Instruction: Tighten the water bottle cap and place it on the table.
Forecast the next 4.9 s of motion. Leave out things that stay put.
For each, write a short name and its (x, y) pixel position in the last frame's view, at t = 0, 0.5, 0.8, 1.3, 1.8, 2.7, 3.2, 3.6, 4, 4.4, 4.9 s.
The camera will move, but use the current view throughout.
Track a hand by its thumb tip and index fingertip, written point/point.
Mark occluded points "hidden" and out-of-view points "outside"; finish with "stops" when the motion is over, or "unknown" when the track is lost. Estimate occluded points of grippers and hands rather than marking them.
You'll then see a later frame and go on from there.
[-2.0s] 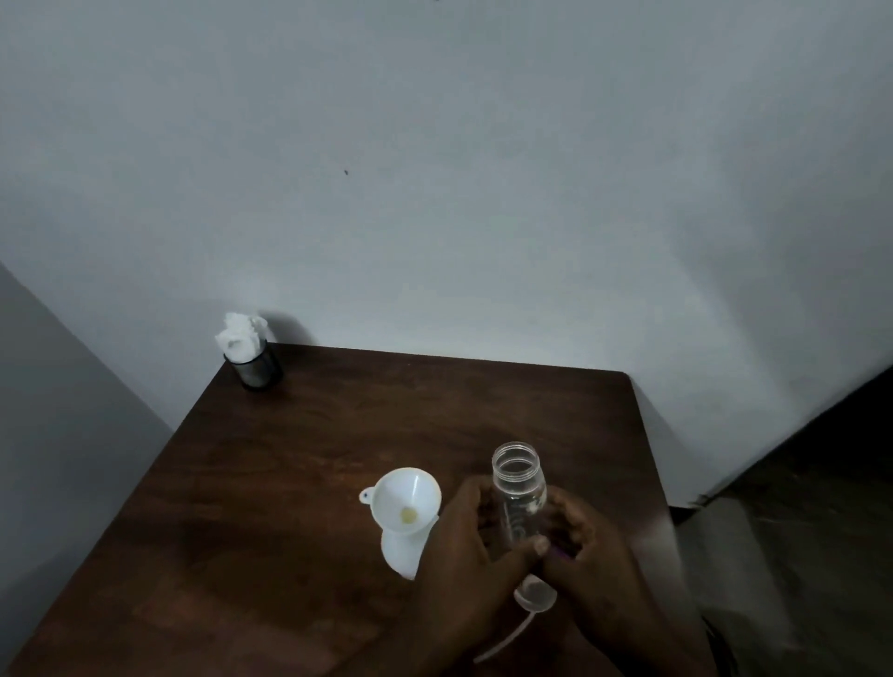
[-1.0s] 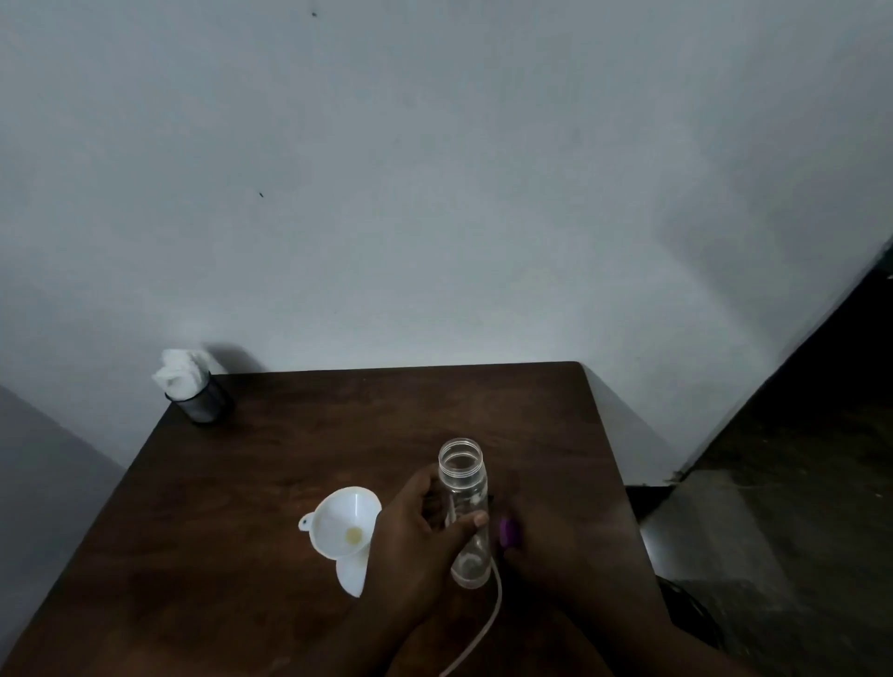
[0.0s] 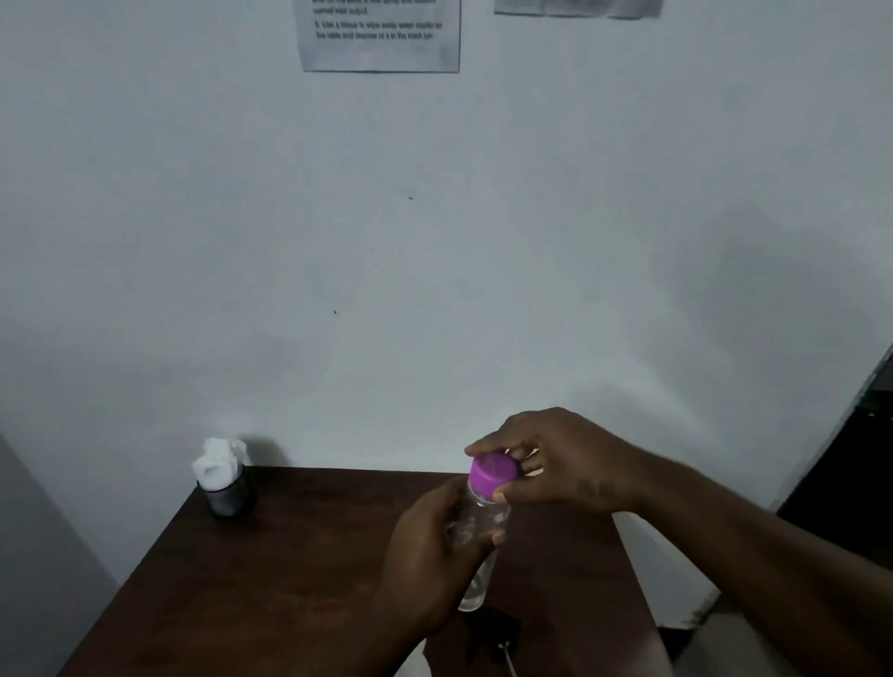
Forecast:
clear plastic water bottle: (480, 544) (432, 523) (417, 511) (423, 507) (431, 502) (428, 492) (419, 491) (399, 490) (384, 483) (368, 483) (349, 483)
purple bottle cap: (494, 475) (443, 455) (426, 444) (433, 443) (443, 436) (439, 428) (429, 426) (409, 426) (389, 425) (369, 425) (351, 436)
left hand: (502, 527)/(494, 494) (451, 509)/(448, 479) (434, 495)/(431, 464) (438, 493)/(434, 452) (446, 484)/(441, 442) (441, 478)/(434, 436) (434, 476)/(428, 436) (414, 473)/(411, 435) (393, 471)/(394, 436) (377, 470)/(376, 441) (352, 476)/(356, 448)
right hand: (500, 494)/(470, 447) (451, 481)/(423, 442) (424, 473)/(413, 432) (454, 458)/(407, 433) (466, 435)/(412, 431) (456, 452)/(404, 405) (449, 436)/(405, 409) (414, 431)/(387, 401) (378, 417)/(375, 399) (371, 428)/(357, 403) (353, 446)/(334, 420)

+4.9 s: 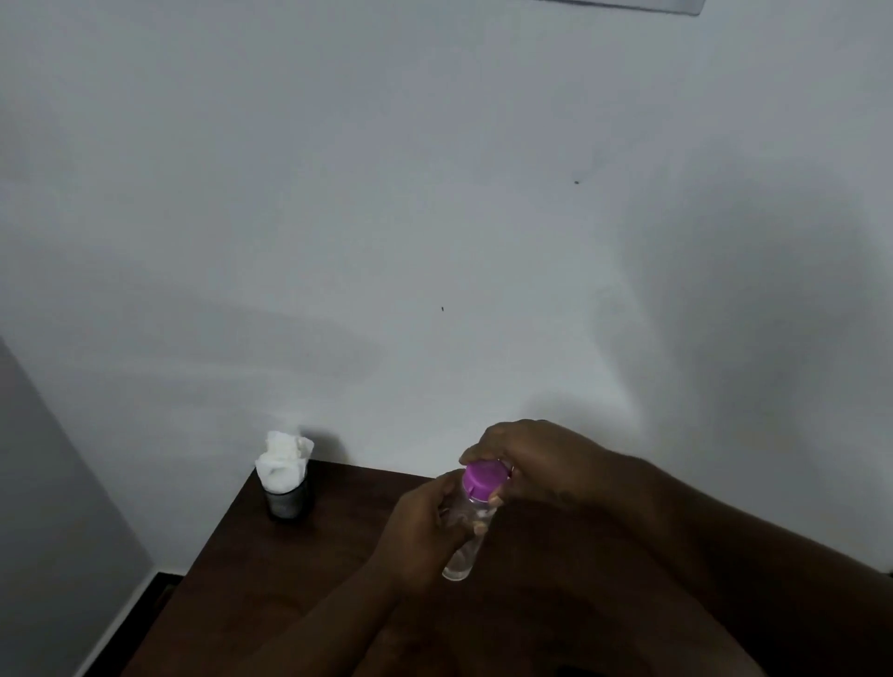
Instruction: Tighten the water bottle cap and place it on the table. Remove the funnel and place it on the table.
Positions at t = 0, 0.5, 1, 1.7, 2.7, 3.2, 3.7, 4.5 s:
clear plastic water bottle: (469, 530) (420, 474) (411, 478) stops
purple bottle cap: (484, 479) (430, 432) (414, 435) stops
white plastic funnel: hidden hidden hidden hidden outside outside (533, 638) (484, 518)
left hand: (476, 524)/(481, 489) (423, 463)/(424, 438) (408, 468)/(411, 446) (403, 501)/(385, 451) outside outside (492, 614)/(499, 606) (461, 519)/(461, 506)
right hand: (487, 493)/(459, 454) (426, 455)/(426, 415) (411, 454)/(411, 421) (446, 486)/(437, 432) outside outside (566, 653)/(561, 621) (498, 522)/(503, 519)

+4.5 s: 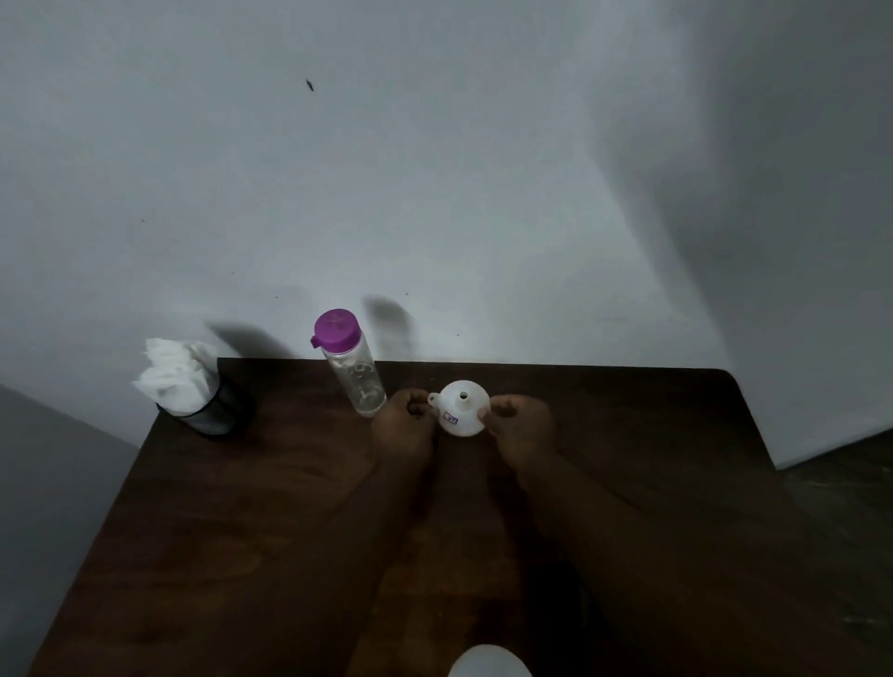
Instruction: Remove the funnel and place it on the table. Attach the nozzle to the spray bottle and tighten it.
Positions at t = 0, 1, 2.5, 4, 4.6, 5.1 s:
black spray nozzle with tube: hidden (599, 606) (667, 547) (591, 522) (553, 667) outside
left hand: (432, 412)/(431, 397) (454, 452)/(443, 430) outside outside outside outside
right hand: (479, 411)/(487, 405) (513, 447)/(521, 431) (662, 595)/(701, 555) (586, 591)/(612, 521) outside outside

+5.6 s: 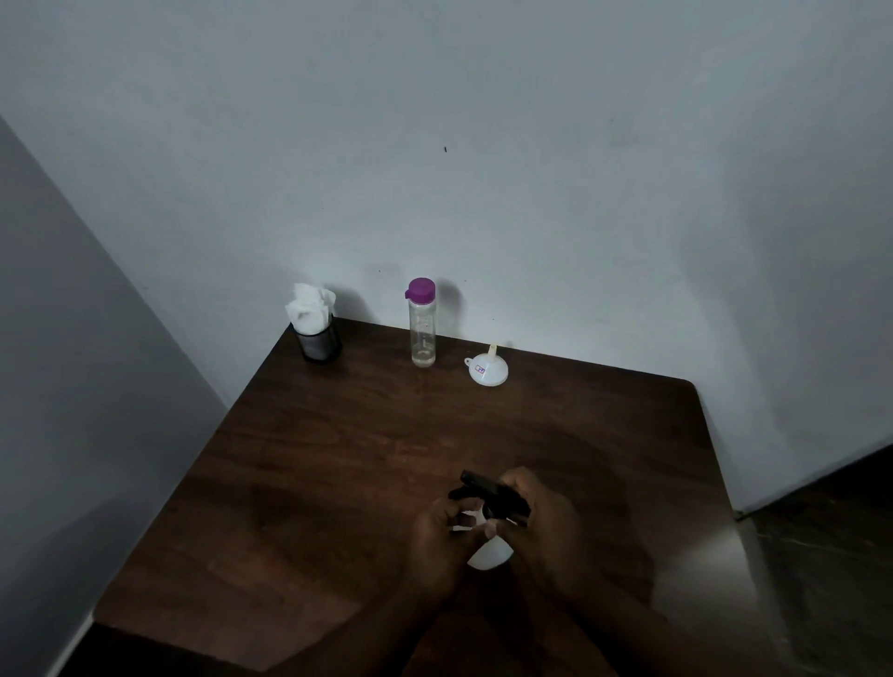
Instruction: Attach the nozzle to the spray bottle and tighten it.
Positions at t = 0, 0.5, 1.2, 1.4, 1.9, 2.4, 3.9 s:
right hand: (491, 519)/(494, 497) (474, 529)/(492, 515) (482, 527)/(488, 500) stops

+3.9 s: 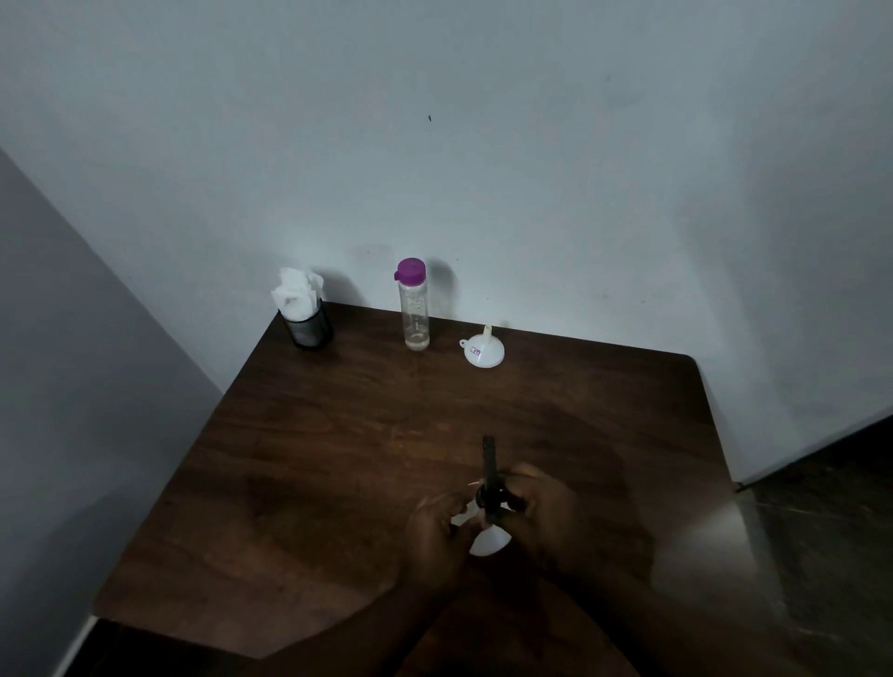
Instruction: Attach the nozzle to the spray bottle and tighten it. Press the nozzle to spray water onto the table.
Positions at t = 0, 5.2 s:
white spray bottle: (486, 533) (594, 637)
black spray nozzle with tube: (491, 484) (602, 517)
right hand: (484, 510)/(479, 495) (590, 500)/(585, 529)

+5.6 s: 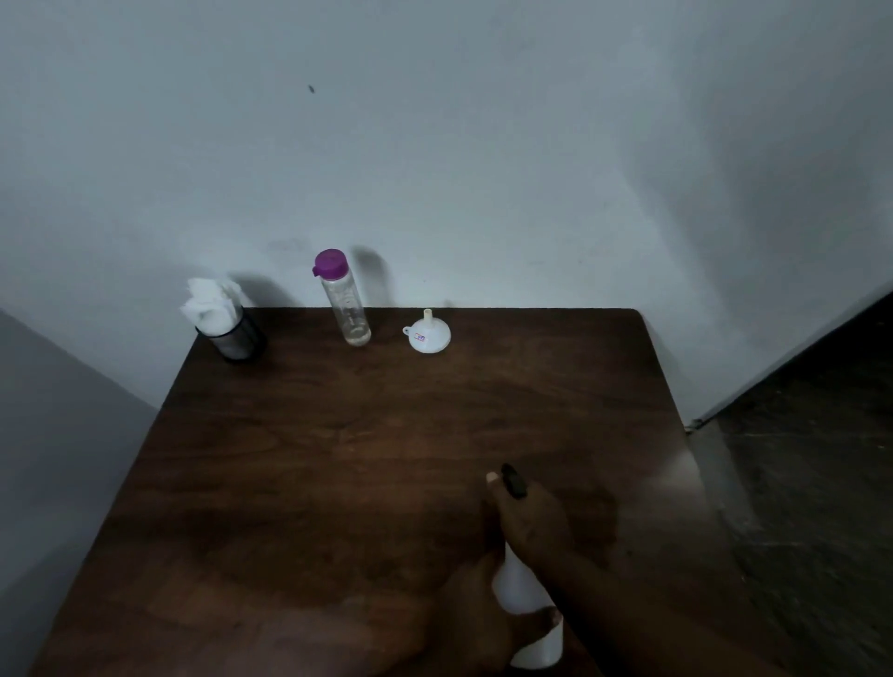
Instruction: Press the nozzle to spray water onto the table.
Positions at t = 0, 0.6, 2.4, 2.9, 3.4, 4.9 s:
white spray bottle: (527, 600) (462, 602) (333, 595) (421, 539) (511, 447) (515, 323)
black spray nozzle with tube: (513, 483) (440, 485) (300, 491) (419, 453) (514, 384) (520, 297)
right hand: (497, 470)/(501, 493) (423, 477)/(435, 505) (254, 496)/(304, 482) (397, 498)/(416, 475) (511, 411)/(511, 393) (527, 326)/(529, 307)

